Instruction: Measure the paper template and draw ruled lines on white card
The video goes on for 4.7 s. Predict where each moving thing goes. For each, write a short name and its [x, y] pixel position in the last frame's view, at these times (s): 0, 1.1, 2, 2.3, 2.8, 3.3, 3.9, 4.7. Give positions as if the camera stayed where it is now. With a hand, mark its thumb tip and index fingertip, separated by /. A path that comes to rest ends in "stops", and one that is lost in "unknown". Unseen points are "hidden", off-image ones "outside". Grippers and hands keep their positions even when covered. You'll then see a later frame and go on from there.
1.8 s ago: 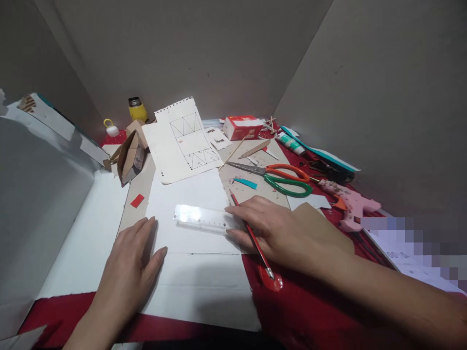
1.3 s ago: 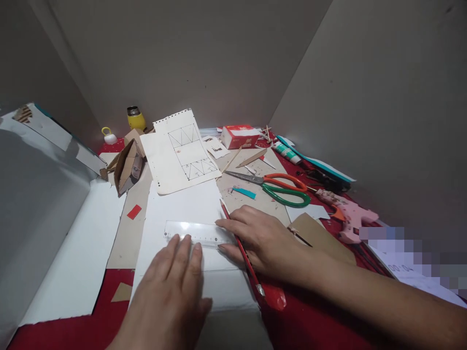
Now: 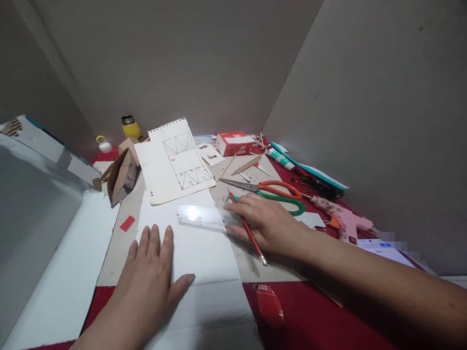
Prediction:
clear plastic ruler: [210, 218] [199, 241] [184, 274] [180, 273] [179, 270] [196, 243] [197, 237] [195, 229]
red pencil: [247, 227] [241, 247] [205, 163] [215, 152] [309, 126] [301, 134] [234, 197] [202, 188]
paper template with triangle drawings: [174, 163] [174, 163] [169, 169] [173, 162] [263, 128] [263, 144] stops
left hand: [185, 271]/[168, 232] [185, 258]/[187, 230] [167, 284]/[168, 289] [171, 289]/[168, 290] [171, 288]/[164, 290] [201, 260]/[190, 257] [201, 261]/[187, 241] [205, 233]/[202, 213]
right hand: [229, 225]/[223, 211] [221, 247]/[214, 231] [195, 162]/[197, 158] [199, 154]/[200, 148] [291, 124]/[294, 123] [287, 129]/[281, 134] [218, 200]/[208, 191] [198, 193]/[187, 182]

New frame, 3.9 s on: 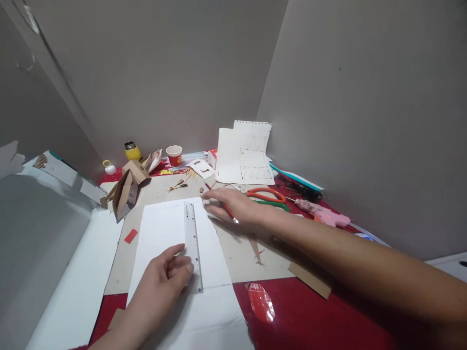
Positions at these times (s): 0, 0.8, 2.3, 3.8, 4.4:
clear plastic ruler: [193, 243] [192, 237] [196, 243] [192, 241] [196, 223]
red pencil: [223, 205] [197, 199] [228, 192] [200, 227] [208, 215]
left hand: [195, 262]/[185, 248] [201, 240]/[198, 222] [200, 224]/[198, 210] [177, 205]/[163, 204] [162, 193]/[161, 193]
right hand: [209, 208]/[201, 202] [194, 205]/[184, 195] [208, 192]/[206, 193] [185, 227]/[191, 216] [199, 219]/[191, 211]

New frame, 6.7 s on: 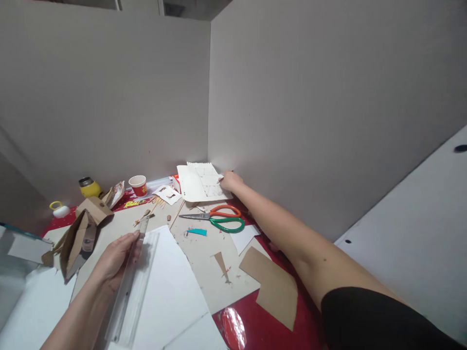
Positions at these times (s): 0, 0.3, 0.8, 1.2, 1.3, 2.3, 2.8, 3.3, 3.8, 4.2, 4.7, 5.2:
clear plastic ruler: [131, 272] [139, 266] [134, 254] [109, 243] [104, 248] [169, 274] [173, 275] [170, 271] [167, 269] [168, 270] [163, 273] [163, 273]
red pencil: [229, 173] [229, 171] [228, 165] [207, 209] [202, 221] [202, 247] [201, 247] [198, 247] [199, 250] stops
paper template with triangle drawings: [202, 183] [198, 183] [189, 184] [155, 238] [154, 260] [158, 280] stops
left hand: [139, 236]/[142, 235] [145, 241]/[146, 233] [135, 235]/[134, 223] [110, 229]/[109, 219] [109, 231]/[106, 221] [161, 248]/[150, 236] [184, 286]/[176, 254] [182, 281]/[168, 251] [173, 283]/[167, 249] [173, 286]/[167, 247] [163, 285]/[166, 254] [166, 290]/[164, 246]

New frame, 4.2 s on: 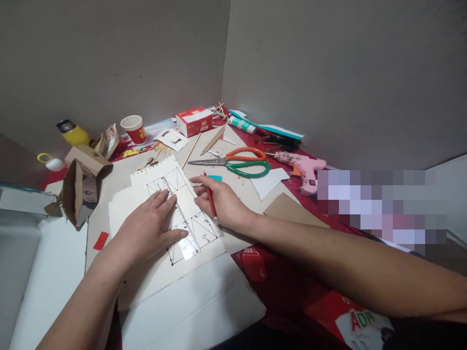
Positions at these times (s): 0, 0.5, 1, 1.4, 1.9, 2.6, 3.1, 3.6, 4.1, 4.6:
red pencil: [211, 199] [211, 198] [211, 198] [212, 200] [213, 199] [208, 214] stops
left hand: [184, 232]/[173, 197] [173, 232]/[173, 203] [177, 236]/[170, 196] [180, 236]/[172, 195] stops
right hand: [198, 201]/[186, 185] [199, 202]/[185, 186] [197, 201]/[185, 187] [197, 200]/[186, 187] [199, 200]/[189, 183] [196, 212]/[182, 196] stops

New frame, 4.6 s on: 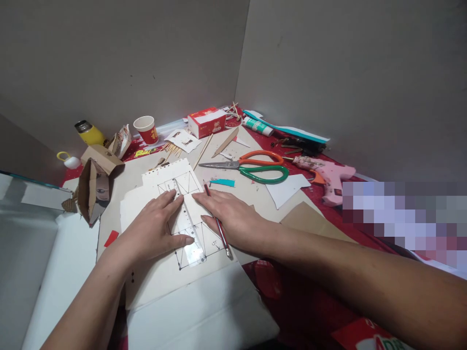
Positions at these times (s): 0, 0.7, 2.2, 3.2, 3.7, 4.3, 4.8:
clear plastic ruler: [184, 222] [184, 222] [171, 210] [175, 208] [177, 207] [165, 217] [164, 217]
red pencil: [217, 221] [217, 220] [222, 208] [223, 207] [219, 223] [220, 228] [220, 229]
left hand: [191, 240]/[181, 196] [192, 239]/[182, 194] [160, 221]/[175, 206] [173, 217]/[180, 208] [175, 217]/[181, 208] [184, 263]/[193, 237] [215, 258]/[189, 226]
right hand: [205, 217]/[191, 201] [205, 217]/[191, 202] [209, 214]/[200, 184] [211, 209]/[202, 182] [205, 221]/[188, 201] [205, 225]/[188, 207] [204, 225]/[188, 206]

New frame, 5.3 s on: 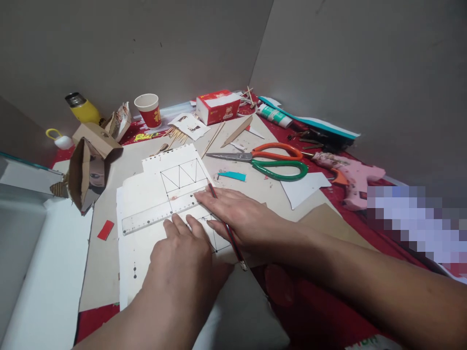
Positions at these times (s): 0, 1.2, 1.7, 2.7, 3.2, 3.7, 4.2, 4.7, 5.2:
clear plastic ruler: [165, 211] [167, 209] [170, 204] [201, 193] [146, 175] [154, 181] [147, 190] [145, 194] [169, 183]
red pencil: [227, 227] [244, 201] [245, 200] [294, 205] [265, 193] [236, 198] stops
paper template with triangle drawings: [175, 221] [175, 221] [175, 221] [175, 221] [175, 221] [176, 227] [171, 231] [166, 234] [176, 236]
left hand: [217, 255]/[193, 229] [212, 255]/[195, 242] [157, 218]/[149, 216] [186, 208]/[178, 218] [144, 182]/[148, 179] [149, 185]/[150, 184] [146, 188]/[143, 185] [147, 191]/[143, 192] [151, 191]/[155, 186]
right hand: [210, 222]/[193, 200] [224, 189]/[211, 170] [222, 190]/[212, 171] [244, 167]/[229, 165] [226, 177]/[223, 164] [217, 196]/[212, 172] [215, 196]/[210, 174] [209, 196]/[207, 177] [213, 196]/[209, 176]

